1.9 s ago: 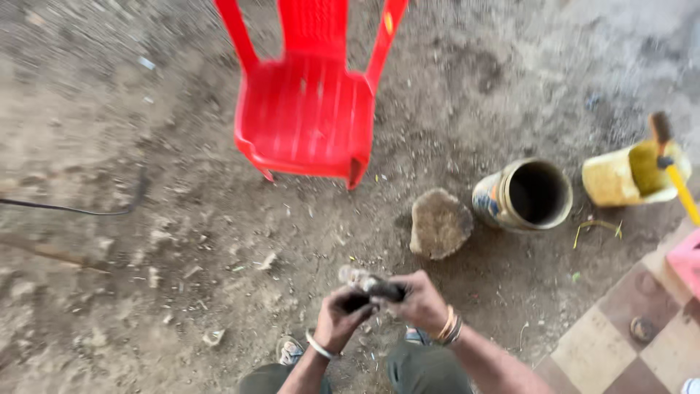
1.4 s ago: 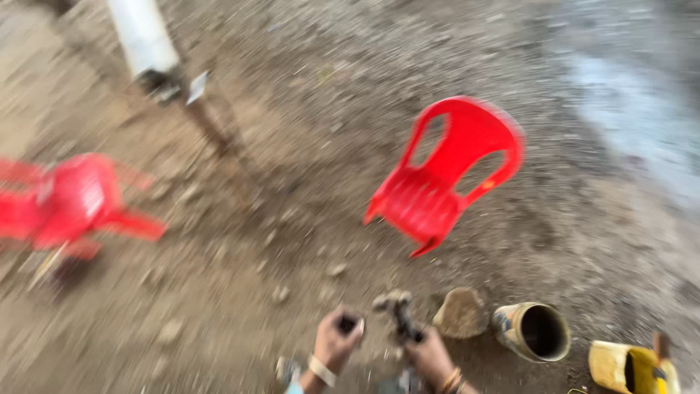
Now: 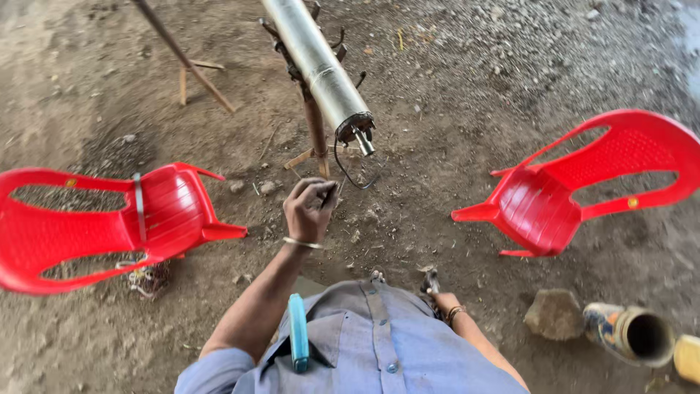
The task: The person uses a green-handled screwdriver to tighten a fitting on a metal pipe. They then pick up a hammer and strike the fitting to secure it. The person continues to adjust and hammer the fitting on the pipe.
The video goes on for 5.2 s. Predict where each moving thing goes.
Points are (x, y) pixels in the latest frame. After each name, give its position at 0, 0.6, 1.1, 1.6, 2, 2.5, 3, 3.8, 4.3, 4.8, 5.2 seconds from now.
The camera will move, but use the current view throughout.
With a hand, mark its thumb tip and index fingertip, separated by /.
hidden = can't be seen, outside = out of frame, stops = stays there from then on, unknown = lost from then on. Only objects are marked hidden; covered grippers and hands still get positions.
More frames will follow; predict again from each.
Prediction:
ball-peen hammer with metal handle: (430, 285) hidden hidden (431, 237) (389, 195) (402, 193) (381, 195) (369, 183) (367, 181) stops
left hand: (335, 189)/(332, 182) (353, 147)/(353, 135) (356, 154)/(357, 138) (353, 148)/(353, 135) (354, 148)/(353, 133) (355, 146)/(352, 134) (351, 147)/(349, 132) (344, 148)/(349, 131) (342, 152)/(348, 133) stops
right hand: (417, 282)/(423, 298) (360, 314)/(358, 330) (383, 296)/(382, 310) (417, 238)/(419, 241) (376, 202)/(382, 203) (387, 203)/(389, 197) (370, 204)/(370, 204) (362, 186)/(367, 183) (360, 186)/(362, 185) (357, 186)/(358, 189) (355, 187)/(357, 182)

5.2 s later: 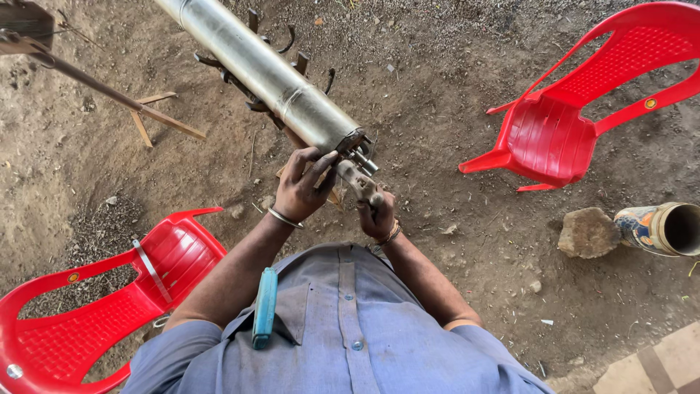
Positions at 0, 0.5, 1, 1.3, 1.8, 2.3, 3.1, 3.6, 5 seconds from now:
ball-peen hammer with metal handle: (367, 192) (368, 195) (383, 194) (401, 201) (408, 206) (394, 200) (383, 155) (371, 152) (386, 162)
left hand: (335, 170)/(335, 154) (337, 165)/(333, 152) (348, 165)/(337, 151) (343, 165)/(339, 153) (337, 177)/(333, 171) (351, 205)/(358, 201) (336, 164)/(334, 163) (338, 181)/(335, 181) (351, 158)/(369, 129)
right hand: (361, 198)/(361, 192) (361, 202)/(361, 193) (376, 199)/(374, 195) (390, 207)/(391, 203) (398, 212)/(400, 208) (370, 210)/(389, 183) (358, 166)/(363, 159) (354, 159)/(362, 160) (362, 165)/(371, 171)

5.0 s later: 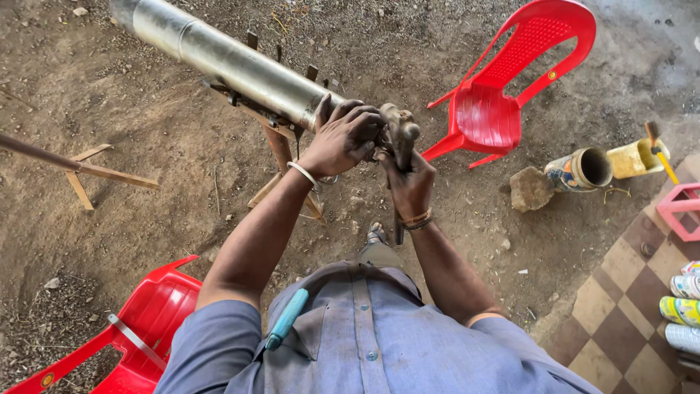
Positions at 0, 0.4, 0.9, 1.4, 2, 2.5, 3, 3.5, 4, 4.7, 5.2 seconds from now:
ball-peen hammer with metal handle: (402, 148) (412, 187) (400, 203) (393, 206) (393, 203) (391, 203) (392, 207) stops
right hand: (382, 155)/(390, 159) (411, 192)/(403, 192) (401, 206)/(391, 202) (394, 205)/(381, 207) (393, 204)/(379, 208) (391, 203)/(374, 207) (389, 207)/(376, 208) (396, 206)/(381, 210) stops

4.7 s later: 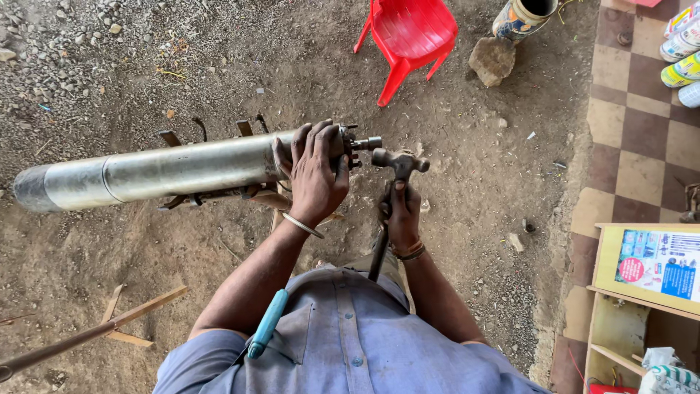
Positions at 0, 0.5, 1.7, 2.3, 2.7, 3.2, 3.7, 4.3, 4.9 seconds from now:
ball-peen hammer with metal handle: (399, 183) (395, 181) (418, 187) (459, 173) (301, 105) (275, 113) (264, 109) stops
left hand: (344, 161)/(332, 126) (343, 161)/(340, 128) (340, 161)/(330, 126) (398, 226)/(388, 181) (302, 153)/(295, 161) (240, 113)/(241, 129) (230, 129)/(240, 137) (232, 124)/(242, 135) (234, 125)/(240, 136)
right hand: (397, 184)/(384, 195) (395, 183)/(382, 194) (414, 187)/(407, 195) (468, 190)/(433, 182) (380, 129)/(376, 116) (351, 130)/(361, 147) (353, 127)/(361, 142) (357, 126)/(364, 154) (353, 128)/(359, 147)

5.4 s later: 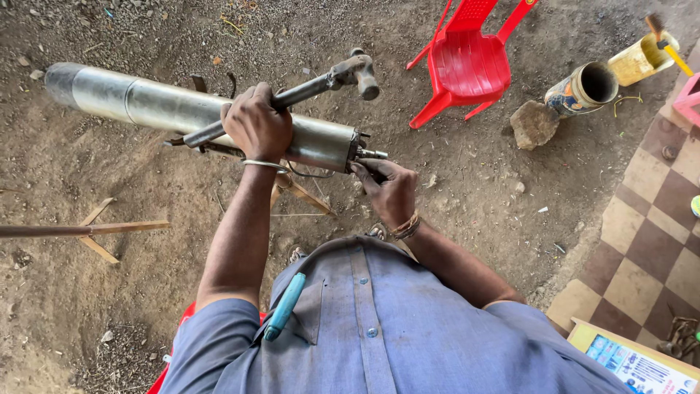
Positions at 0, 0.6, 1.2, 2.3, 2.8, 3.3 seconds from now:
ball-peen hammer with metal handle: (297, 93) (302, 93) (296, 96) (368, 164) (389, 206) (370, 226)
left hand: (268, 95)/(272, 108) (273, 96)/(276, 107) (261, 96)/(268, 107) (379, 195)/(361, 189) (331, 200)/(330, 187) (309, 192)/(299, 187)
right hand: (356, 169)/(362, 160) (389, 170)/(389, 169) (417, 160)/(414, 152) (396, 173)/(390, 157) (357, 190)/(338, 179) (328, 193)/(315, 169)

